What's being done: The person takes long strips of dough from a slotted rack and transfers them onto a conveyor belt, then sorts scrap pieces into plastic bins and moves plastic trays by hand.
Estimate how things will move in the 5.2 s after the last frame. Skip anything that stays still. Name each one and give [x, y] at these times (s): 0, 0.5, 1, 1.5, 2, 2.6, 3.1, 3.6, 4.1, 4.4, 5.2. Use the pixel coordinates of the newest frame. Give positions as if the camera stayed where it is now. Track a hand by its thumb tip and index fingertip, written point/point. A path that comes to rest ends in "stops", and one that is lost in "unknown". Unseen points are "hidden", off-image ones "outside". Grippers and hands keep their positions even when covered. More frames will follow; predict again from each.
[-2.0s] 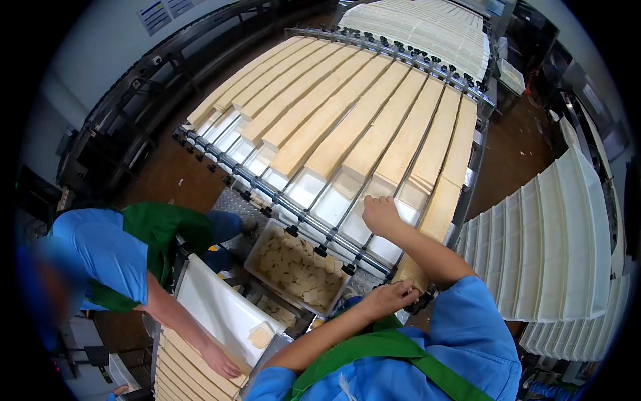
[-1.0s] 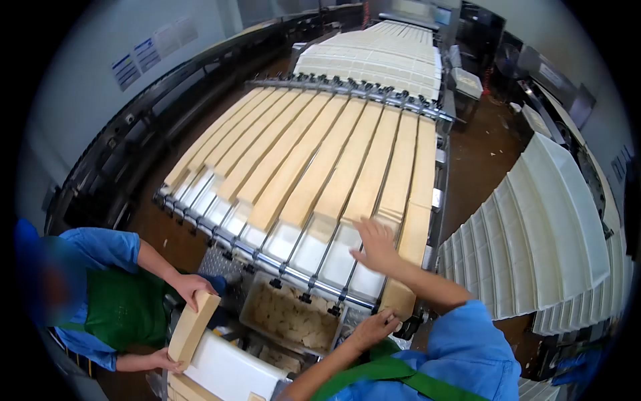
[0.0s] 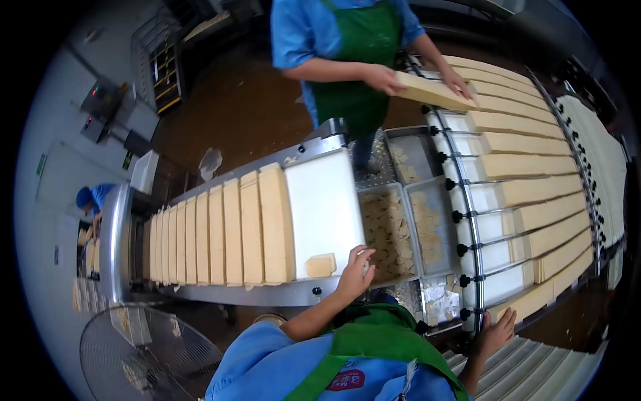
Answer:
long dough strip stack: [521, 306] [539, 298] stops
long dough strip stack: [276, 225] [263, 223] [255, 222] [298, 212] [443, 241] [506, 296] [520, 288] [516, 287] [512, 285] [531, 280] [533, 273]
left hand: [373, 269]/[373, 252] [294, 275]/[266, 271] [298, 273]/[270, 263] [311, 269]/[287, 245] [384, 266]/[384, 236] [455, 331]/[473, 303] [482, 317]/[498, 296] [481, 315]/[498, 294] [484, 310]/[500, 292] [470, 293]/[487, 278] [353, 261]/[356, 248]
right hand: [490, 313]/[512, 309] [406, 250]/[418, 227] [264, 185]/[271, 166] [318, 176]/[340, 158] [481, 228]/[502, 233] [529, 270]/[528, 275] [532, 268]/[541, 263] [539, 257]/[548, 254] [535, 261]/[542, 259] [502, 292]/[510, 279] [488, 291]/[490, 286]

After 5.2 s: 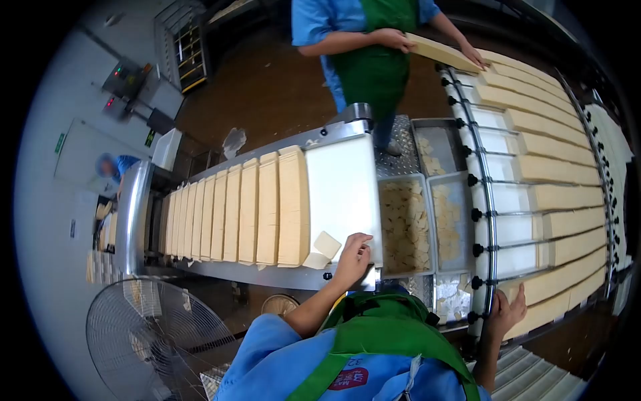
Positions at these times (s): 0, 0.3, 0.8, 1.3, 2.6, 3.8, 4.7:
long dough strip stack: [292, 208] [290, 203] [286, 200] [304, 202] [519, 269] [558, 268] [544, 258]
left hand: [367, 250]/[370, 237] [309, 258]/[292, 247] [310, 256]/[282, 245] [315, 260]/[290, 243] [469, 290]/[485, 262] [421, 263]/[431, 247] [396, 279]/[401, 276]
right hand: [499, 297]/[501, 292] [500, 295]/[499, 288] [319, 181]/[326, 160] [305, 165]/[320, 149] [543, 247]/[548, 252] [494, 273]/[497, 263] [490, 257]/[505, 246]

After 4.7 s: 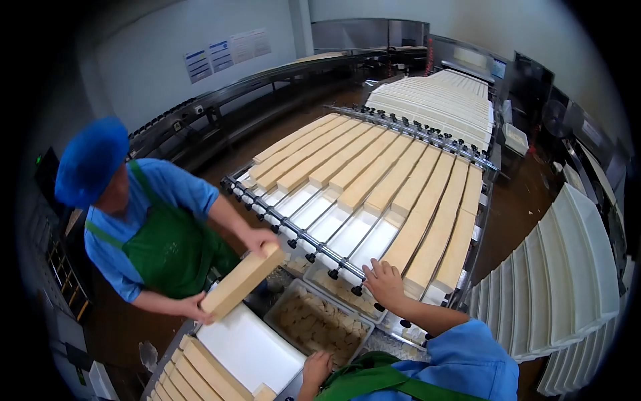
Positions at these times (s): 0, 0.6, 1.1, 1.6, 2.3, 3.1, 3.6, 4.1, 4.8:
long dough strip stack: [215, 371] [215, 371] [215, 371] [219, 372] [224, 366] [304, 296] [366, 254] [379, 237] [390, 217]
left hand: [331, 359]/[332, 355] [317, 368]/[319, 362] [285, 389]/[286, 384] outside [261, 390]/[240, 397] [290, 341]/[265, 327] [352, 293]/[333, 270] [360, 267]/[355, 247] [310, 326]/[295, 314]
right hand: [365, 285]/[365, 269] [367, 278]/[374, 258] [371, 274]/[380, 254] [376, 271]/[385, 252] [192, 350]/[187, 334] [314, 259]/[335, 244] [388, 215]/[395, 215] [379, 229]/[379, 222] [354, 267]/[349, 262]

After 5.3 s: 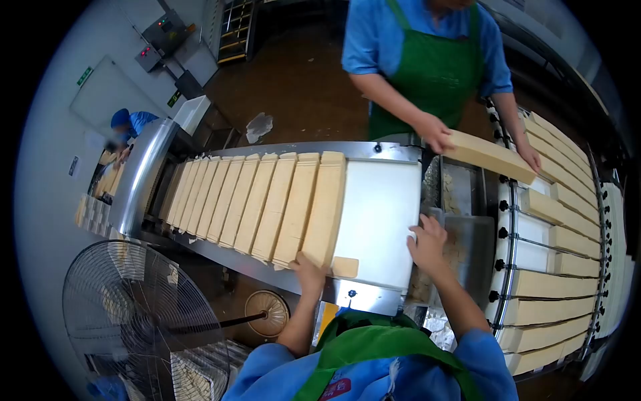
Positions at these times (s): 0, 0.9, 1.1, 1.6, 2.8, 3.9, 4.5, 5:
long dough strip stack: [324, 211] [362, 214] [394, 219] [509, 243] [553, 259] stops
long dough strip stack: [296, 210] [296, 210] [296, 210] [296, 210] [296, 210] [337, 211] [389, 216] [517, 219]
left hand: [325, 266]/[298, 252] [343, 264]/[321, 241] [364, 257]/[348, 233] [484, 251]/[494, 224] [471, 246]/[479, 231] [342, 267]/[313, 248] [364, 260]/[346, 239] [484, 229]/[490, 199]
right hand: [410, 240]/[412, 229] [368, 180]/[393, 166] [412, 194]/[441, 189] [544, 250]/[548, 258] [518, 248]/[519, 243] [333, 176]/[347, 157] [399, 185]/[426, 178] [550, 215]/[558, 227]

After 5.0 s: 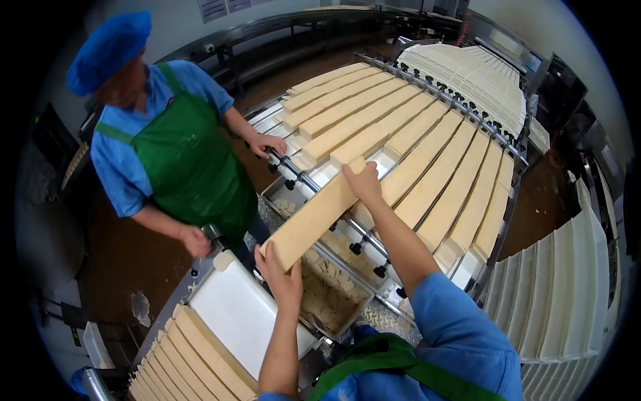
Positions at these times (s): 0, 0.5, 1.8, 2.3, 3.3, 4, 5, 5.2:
long dough strip stack: [314, 217] [348, 185] [365, 172] [372, 167] hidden hidden hidden hidden
long dough strip stack: [196, 367] [196, 367] [196, 367] [196, 367] [216, 352] [220, 345] [441, 306] [452, 306]
left hand: [295, 261]/[268, 242] [329, 209]/[326, 188] [317, 253]/[300, 240] [304, 343]/[300, 336] [262, 385]/[238, 393] [262, 376]/[235, 382] [403, 355]/[419, 350] [427, 364]/[439, 360]
right hand: [347, 166]/[369, 160] [354, 189]/[359, 174] [327, 203]/[323, 196] [322, 198]/[330, 180] [320, 210]/[317, 201] [183, 329]/[181, 310] [470, 265]/[477, 261] [472, 260]/[473, 259]

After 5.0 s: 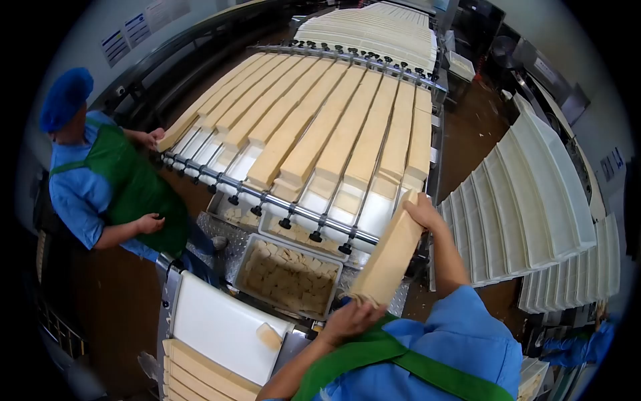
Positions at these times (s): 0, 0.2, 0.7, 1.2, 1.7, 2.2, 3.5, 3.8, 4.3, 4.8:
long dough strip stack: [392, 250] [404, 246] [409, 222] [411, 197] [411, 187] stops
short dough stack piece: hidden hidden hidden [395, 258] [307, 200] [312, 194] hidden hidden hidden hidden
long dough strip stack: [200, 386] [200, 386] [200, 386] [200, 386] [200, 386] [200, 386] [200, 386] [200, 386] [216, 354] [225, 335]
left hand: [367, 311]/[378, 300] [396, 312]/[405, 304] [395, 277]/[409, 267] [386, 284]/[392, 280] [302, 220]/[307, 212] [303, 215]/[309, 207] [288, 275]/[272, 265] [255, 356]/[241, 359] [253, 379]/[239, 391] [258, 370]/[238, 381]
right hand: [405, 201]/[415, 196] [407, 195]/[411, 195] [409, 192]/[417, 181] [401, 251]/[402, 232] [306, 186]/[314, 189] [313, 188]/[320, 184] [303, 198]/[303, 171] [268, 265]/[257, 249] [188, 351]/[176, 333] [187, 330]/[179, 306]

